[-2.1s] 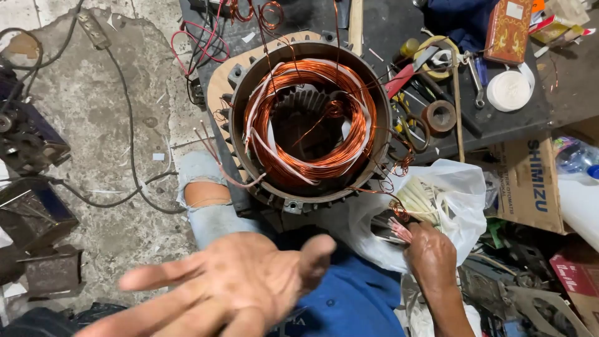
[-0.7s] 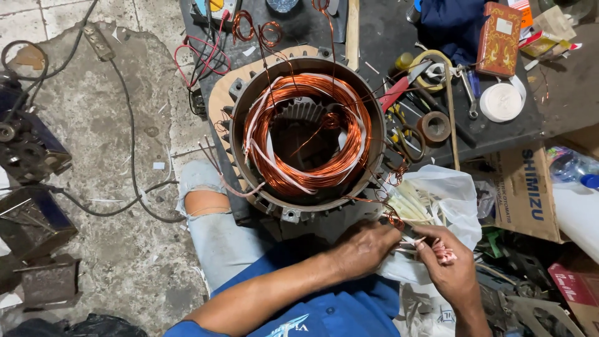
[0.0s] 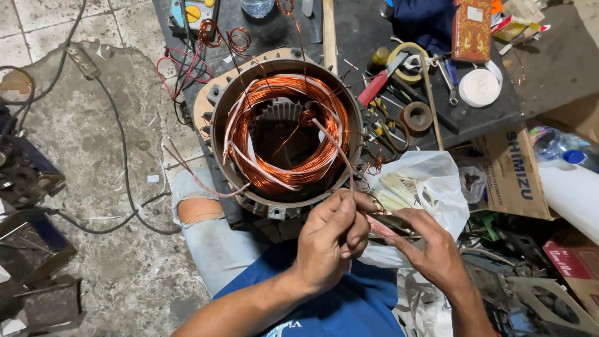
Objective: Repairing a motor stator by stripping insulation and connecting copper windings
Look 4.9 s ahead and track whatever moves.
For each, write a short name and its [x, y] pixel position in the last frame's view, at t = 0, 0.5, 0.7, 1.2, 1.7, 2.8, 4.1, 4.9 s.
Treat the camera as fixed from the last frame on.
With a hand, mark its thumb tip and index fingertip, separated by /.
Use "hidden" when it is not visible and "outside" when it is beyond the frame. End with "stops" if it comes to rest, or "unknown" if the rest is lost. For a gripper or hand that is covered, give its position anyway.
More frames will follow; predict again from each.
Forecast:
bundle of pink insulation sleeves: [380, 227] [382, 232] [383, 233] [383, 233] [383, 233] [383, 233] [383, 233] [379, 247]
short pink insulation sleeve: [346, 168] [426, 232] [464, 217] [504, 120] [435, 69] [340, 45] [396, 115] [397, 122]
left hand: [347, 201]/[370, 208] [386, 246]/[376, 269] [369, 244]/[375, 248] [324, 82]/[319, 90] [306, 91]/[304, 99] [282, 78]/[296, 77] [304, 93]/[312, 85] [309, 149]/[296, 112]
right hand: [388, 242]/[395, 214] [395, 234]/[391, 228] [501, 240]/[511, 198] [504, 111]/[488, 109] [406, 79]/[404, 75] [310, 78]/[310, 76] [430, 129]/[439, 111] [389, 251]/[387, 245]

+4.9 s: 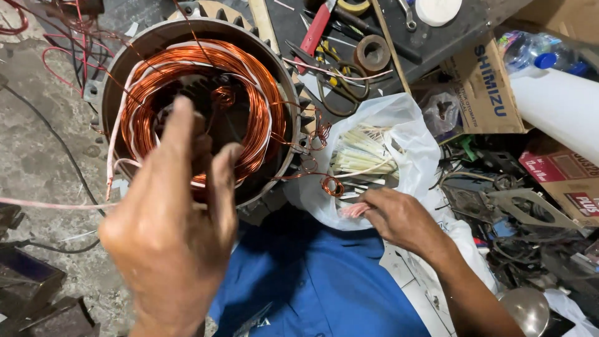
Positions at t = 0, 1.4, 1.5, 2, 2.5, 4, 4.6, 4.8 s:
bundle of pink insulation sleeves: [356, 211] [360, 150] [359, 151] [362, 157] [384, 130] [225, 68] [225, 62] [224, 56]
left hand: [223, 144]/[178, 104] [358, 193]/[354, 162] [358, 191]/[353, 161] [357, 189]/[362, 168] [398, 174]/[391, 152] [217, 90]/[240, 56] [218, 87]/[240, 51] [214, 93]/[243, 60]
right hand: [367, 212]/[363, 206] [412, 173]/[407, 141] [412, 168]/[411, 142] [420, 170]/[423, 141] [395, 215]/[403, 190] [280, 142]/[277, 140] [286, 155]/[285, 155] [293, 155]/[288, 156]

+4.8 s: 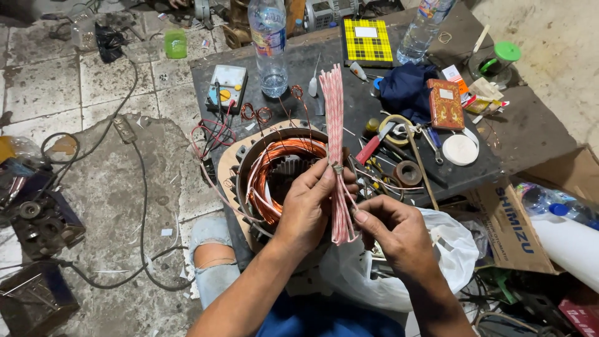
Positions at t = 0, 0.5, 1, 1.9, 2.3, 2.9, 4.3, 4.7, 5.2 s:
bundle of pink insulation sleeves: [336, 156] [338, 159] [331, 150] [315, 141] [339, 160] [342, 167] [379, 177] [371, 185] [356, 187]
long pink insulation sleeve: [352, 200] [353, 204] [356, 242] [360, 258] [352, 233] [352, 228] [409, 174] [411, 181] [418, 196]
left hand: [330, 171]/[346, 160] [329, 171]/[348, 155] [326, 164]/[343, 144] [313, 153]/[330, 132] [334, 171]/[352, 148] [336, 176]/[352, 156] [363, 208]/[376, 183] [361, 216]/[372, 193] [346, 220]/[357, 195]
right hand: [359, 219]/[355, 220] [361, 220]/[356, 222] [363, 256]/[363, 253] [352, 274]/[372, 272] [353, 241]/[352, 222] [355, 240]/[356, 239] [422, 168]/[419, 171] [386, 191]/[386, 196] [372, 207]/[375, 199]

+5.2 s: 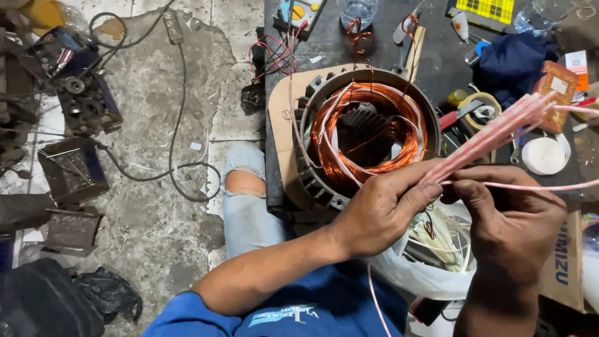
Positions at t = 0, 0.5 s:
bundle of pink insulation sleeves: [463, 154] [450, 143]
long pink insulation sleeve: [533, 187] [534, 171]
left hand: [435, 190]/[456, 164] [419, 179]/[438, 154]
right hand: [460, 183]/[468, 174] [472, 163]/[470, 158]

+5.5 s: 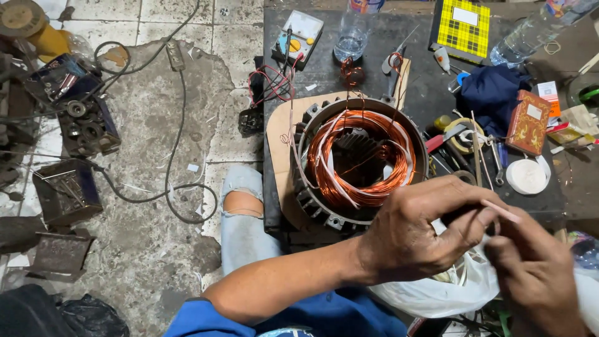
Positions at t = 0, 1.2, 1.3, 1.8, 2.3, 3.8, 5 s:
long pink insulation sleeve: [500, 212] [522, 191] [522, 190] [505, 182] [457, 163] [448, 156] [417, 143]
left hand: [484, 214]/[498, 208] [385, 129]/[386, 131] [390, 135]/[388, 134] [379, 142]/[376, 149] [377, 135]/[378, 141] [365, 164]/[369, 178] [371, 141]/[373, 149]
right hand: [509, 257]/[488, 214] [556, 221]/[566, 209] [550, 216]/[564, 205] [521, 196]/[540, 185] [477, 167]/[485, 169] [473, 163]/[475, 159] [446, 160]/[447, 149]

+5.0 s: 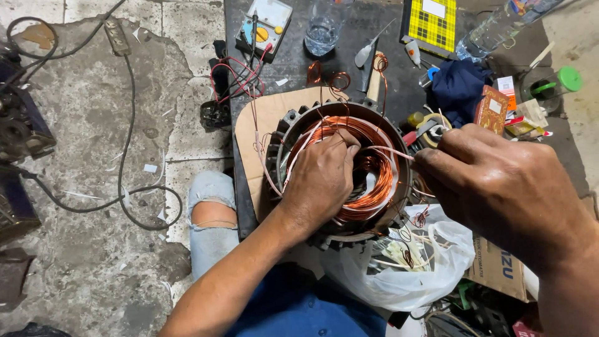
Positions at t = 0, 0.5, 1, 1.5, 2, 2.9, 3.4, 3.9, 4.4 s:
long pink insulation sleeve: [401, 154] [399, 151] [424, 131] [456, 114] [459, 114] [497, 141] [529, 165] [553, 88] [565, 115]
left hand: [351, 150]/[353, 158] [365, 154]/[368, 151] [387, 144]/[398, 138] [384, 136]/[383, 145] [388, 139]/[382, 142] [462, 142]/[505, 109] [527, 176]/[528, 164] [551, 90]/[549, 98] [488, 111]/[485, 119]
right hand: [432, 173]/[433, 162] [433, 162]/[433, 157] [440, 139]/[441, 134] [480, 113]/[480, 107] [485, 116]/[481, 109] [508, 153]/[510, 140] [519, 181]/[533, 164] [550, 122]/[598, 78] [417, 171]/[416, 166]

